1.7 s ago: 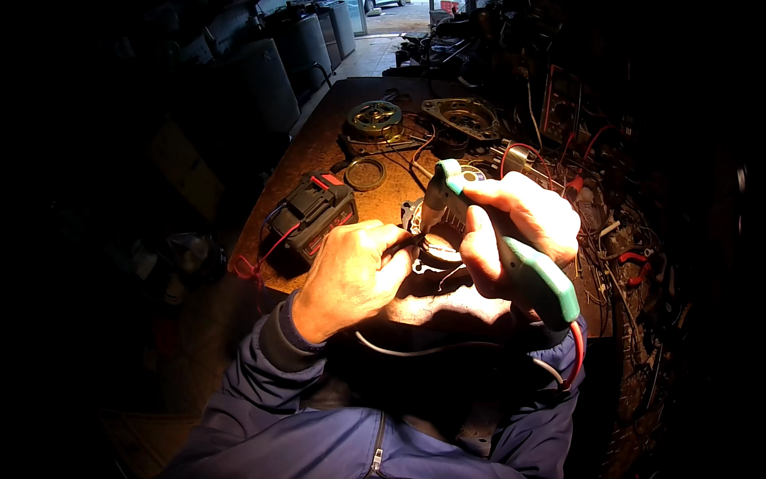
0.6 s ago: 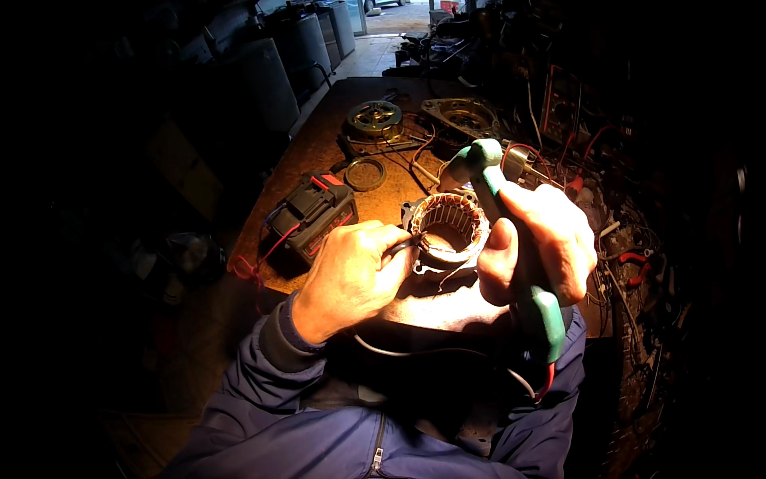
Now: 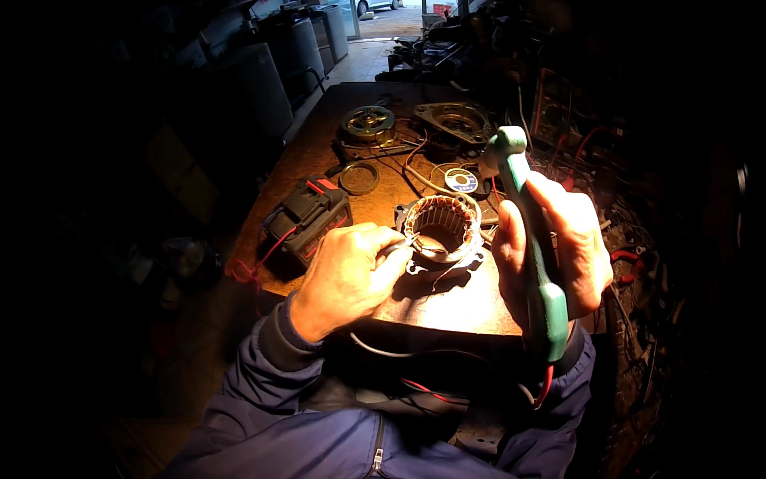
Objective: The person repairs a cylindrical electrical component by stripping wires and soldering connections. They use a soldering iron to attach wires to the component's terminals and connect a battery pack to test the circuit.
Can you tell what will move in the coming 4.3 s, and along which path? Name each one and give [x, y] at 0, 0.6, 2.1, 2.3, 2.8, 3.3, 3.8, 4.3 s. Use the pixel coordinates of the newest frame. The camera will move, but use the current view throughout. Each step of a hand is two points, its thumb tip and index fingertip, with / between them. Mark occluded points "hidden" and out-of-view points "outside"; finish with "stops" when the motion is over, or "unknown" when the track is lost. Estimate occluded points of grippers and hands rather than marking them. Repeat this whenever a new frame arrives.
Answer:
green soldering iron: [535, 239] [532, 291] [520, 290] stops
metal probe on grey cable: [395, 247] [385, 246] [348, 226] [351, 226] [352, 220] [356, 225] stops
left hand: [407, 253]/[403, 242] [399, 252]/[397, 242] [378, 229]/[379, 224] [381, 232]/[382, 225] [380, 221]/[380, 220] [385, 231]/[384, 225] stops
right hand: [509, 206]/[535, 173] [513, 274]/[552, 250] [522, 265]/[558, 254] [523, 264]/[561, 252] [522, 266]/[557, 254] stops

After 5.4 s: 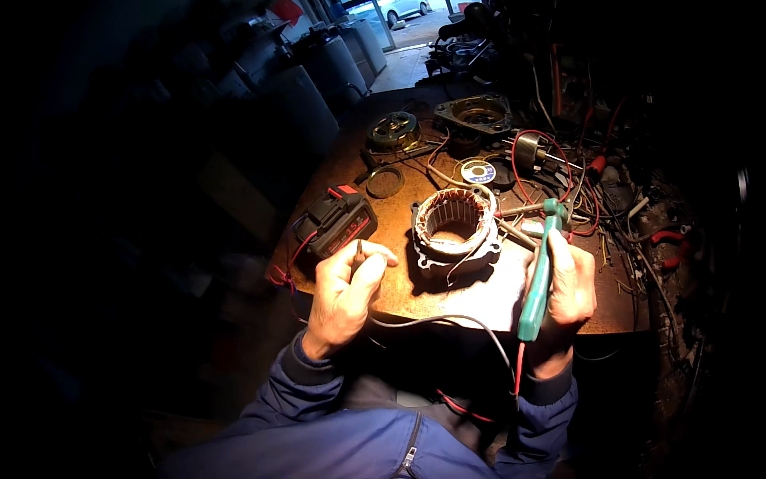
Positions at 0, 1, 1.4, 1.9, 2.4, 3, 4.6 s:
green soldering iron: [541, 268] [577, 264] [533, 278] [547, 251] stops
metal probe on grey cable: [358, 257] [469, 455] [449, 422] hidden hidden hidden hidden
left hand: [382, 257]/[393, 261] [465, 451]/[460, 442] [445, 418]/[443, 410] [424, 414]/[427, 391] [388, 346]/[387, 339] [433, 248]/[432, 243] [424, 246]/[427, 250]
right hand: [544, 256]/[556, 226] [590, 264]/[568, 231] [527, 274]/[508, 244] [398, 326]/[377, 303] [458, 289]/[457, 282] [470, 243]/[470, 235] [451, 226]/[463, 231]

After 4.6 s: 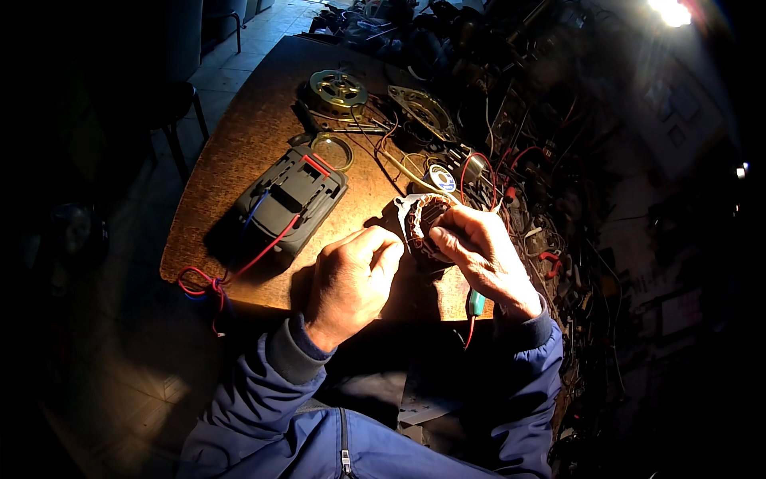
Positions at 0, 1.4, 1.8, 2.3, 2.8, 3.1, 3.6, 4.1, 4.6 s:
left hand: [397, 245]/[395, 248] [388, 246]/[388, 249] [373, 244]/[373, 240] [384, 226]/[385, 214] [389, 220]/[381, 220] [386, 216]/[379, 216] [389, 208]/[380, 212] stops
right hand: [435, 231]/[438, 236] [466, 249]/[466, 250] [433, 277]/[429, 280] [426, 277]/[431, 287] [427, 288]/[431, 295] [425, 288]/[431, 296] [428, 289]/[435, 298] stops

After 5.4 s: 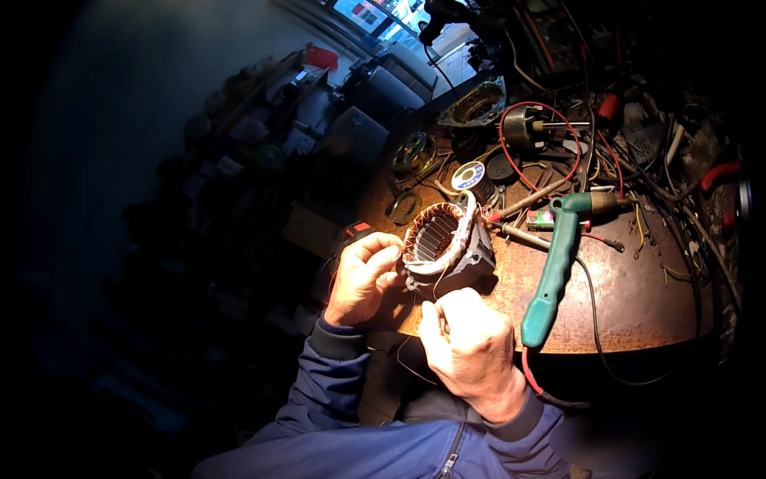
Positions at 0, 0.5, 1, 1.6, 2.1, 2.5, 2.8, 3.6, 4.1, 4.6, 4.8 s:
thin copper wire: [399, 350] [397, 347] [388, 341] [387, 345] [395, 346] [393, 346] [394, 346] [376, 352] [376, 352] [380, 337] [367, 338]
left hand: [396, 249]/[401, 246] [399, 256]/[400, 246] [402, 256]/[405, 249] [404, 258]/[407, 251] [398, 256]/[398, 253] [400, 256]/[404, 252] [402, 255]/[404, 253] [410, 357]/[421, 337] [417, 360]/[422, 342] [405, 357]/[403, 343] [391, 350]/[391, 337]
right hand: [424, 314]/[438, 321] [425, 317]/[436, 320] [434, 310]/[442, 319] [433, 313]/[440, 321] [433, 315]/[439, 322] [433, 314]/[439, 321] [436, 313]/[443, 320] [467, 295]/[469, 304] [480, 293]/[481, 303] [477, 294]/[479, 305] [474, 301]/[476, 305]

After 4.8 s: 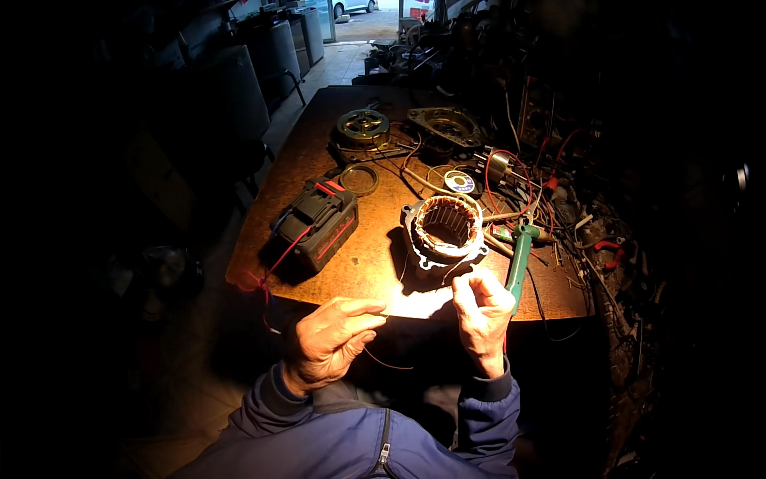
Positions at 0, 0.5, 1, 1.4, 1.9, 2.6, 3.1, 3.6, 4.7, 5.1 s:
thin copper wire: [381, 321] [384, 313] [371, 329] [377, 339] [384, 331] [368, 328] stops
red and blue battery leads: [261, 284] [261, 284] [261, 284] [261, 284] [261, 284] [263, 283] [232, 287] [225, 291] [236, 287] [247, 282]
left hand: [378, 333]/[381, 319] [385, 322]/[391, 308] [379, 302]/[382, 291] [398, 318]/[399, 298] [329, 389]/[326, 387] [293, 337]/[287, 334] [260, 353]/[264, 351] [237, 358]/[251, 361] [275, 380]/[272, 365] [293, 379]/[293, 367]
right hand: [452, 284]/[454, 288] [368, 371]/[372, 344] [394, 359]/[395, 348] [415, 371]/[418, 365] [409, 384]/[415, 368] [347, 360]/[356, 351] [320, 353]/[329, 339] [296, 366]/[296, 364] [310, 357]/[309, 353] [309, 362]/[312, 354]

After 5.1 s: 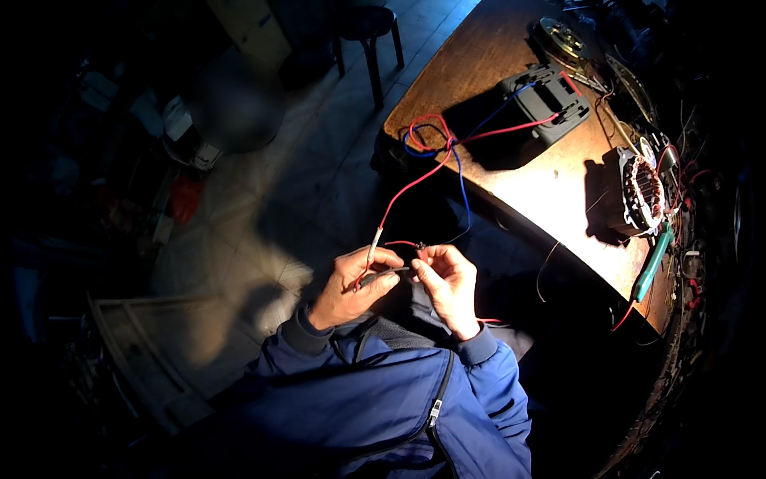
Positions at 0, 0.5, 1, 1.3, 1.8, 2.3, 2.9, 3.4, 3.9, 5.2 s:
black and red battery pack: [545, 107] [545, 107] [545, 107] [545, 107] [545, 107] [545, 107] [545, 107] [545, 112] [551, 124] [557, 141]
red and blue battery leads: [450, 146] [449, 149] [450, 149] [448, 149] [450, 149] [444, 155] [457, 226] [495, 227] [499, 229] [518, 233]
left hand: [392, 281]/[397, 265] [396, 278]/[399, 263] [394, 275]/[397, 261] [395, 276]/[396, 259] [395, 277]/[395, 258] [352, 218]/[364, 210] [526, 137]/[526, 108] [528, 123]/[519, 110] [525, 121]/[515, 113] [523, 124]/[514, 126]

